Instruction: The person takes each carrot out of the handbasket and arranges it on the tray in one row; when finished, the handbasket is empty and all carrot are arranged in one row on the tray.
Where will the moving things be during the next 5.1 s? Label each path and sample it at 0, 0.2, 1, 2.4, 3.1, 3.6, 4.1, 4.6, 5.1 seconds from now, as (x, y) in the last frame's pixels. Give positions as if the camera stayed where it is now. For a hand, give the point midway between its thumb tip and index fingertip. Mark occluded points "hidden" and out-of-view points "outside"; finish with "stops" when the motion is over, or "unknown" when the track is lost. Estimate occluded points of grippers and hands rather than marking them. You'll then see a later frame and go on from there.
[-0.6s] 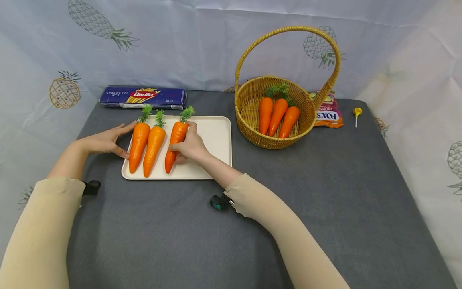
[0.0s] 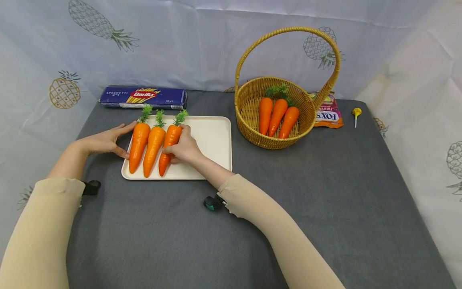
right hand: (169, 137) (168, 137) (167, 137) (173, 137) (167, 126) (164, 115) (181, 94) (203, 86) (228, 85)

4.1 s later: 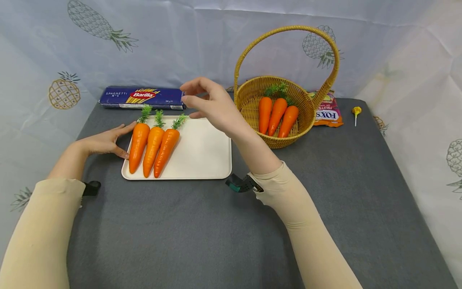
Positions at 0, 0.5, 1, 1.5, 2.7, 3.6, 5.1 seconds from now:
orange toy carrot: (264, 113) (264, 113) (264, 113) (264, 113) (264, 113) (257, 112) (258, 100)
right hand: (180, 93) (201, 85) (227, 84) (251, 83) (267, 95) (263, 103) (261, 89)

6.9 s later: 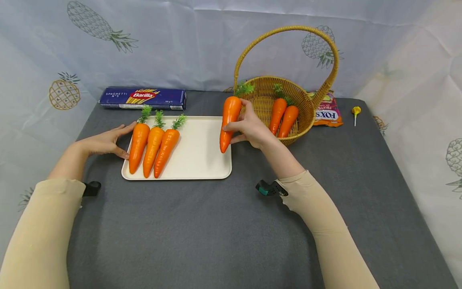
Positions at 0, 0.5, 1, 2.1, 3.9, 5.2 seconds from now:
orange toy carrot: (229, 122) (219, 130) (206, 138) (191, 146) (182, 150) (183, 150)
right hand: (230, 112) (220, 120) (206, 129) (189, 139) (181, 140) (186, 148)

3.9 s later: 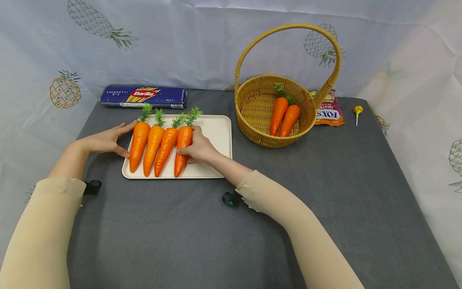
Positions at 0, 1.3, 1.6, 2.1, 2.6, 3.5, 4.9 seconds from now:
right hand: (182, 139) (186, 147) (188, 144) (193, 133) (196, 123) (230, 94) (283, 86)

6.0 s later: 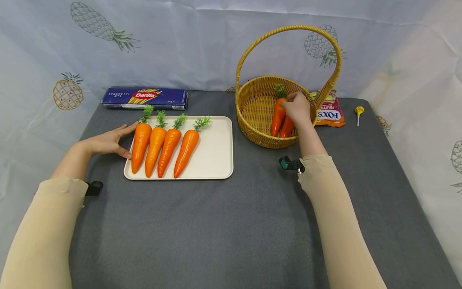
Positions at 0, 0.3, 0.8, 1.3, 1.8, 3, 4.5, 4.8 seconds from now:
orange toy carrot: (278, 116) (277, 116) (266, 112) (270, 116) (273, 116) (271, 98) (233, 127) (224, 137)
right hand: (286, 98) (283, 100) (274, 100) (269, 104) (273, 103) (272, 82) (235, 114) (225, 123)

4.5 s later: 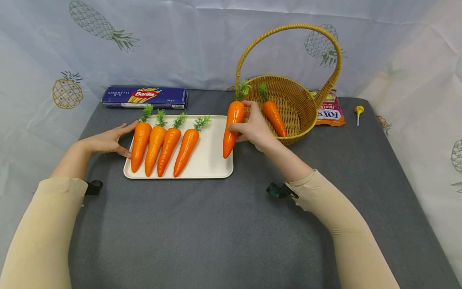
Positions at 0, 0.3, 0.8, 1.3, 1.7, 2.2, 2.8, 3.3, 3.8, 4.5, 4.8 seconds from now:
orange toy carrot: (232, 128) (224, 137) (213, 144) (207, 145) (204, 146) (200, 147) stops
right hand: (234, 113) (224, 123) (213, 131) (206, 133) (203, 135) (199, 135) (201, 135) (205, 133) (208, 133) (216, 116) (228, 103)

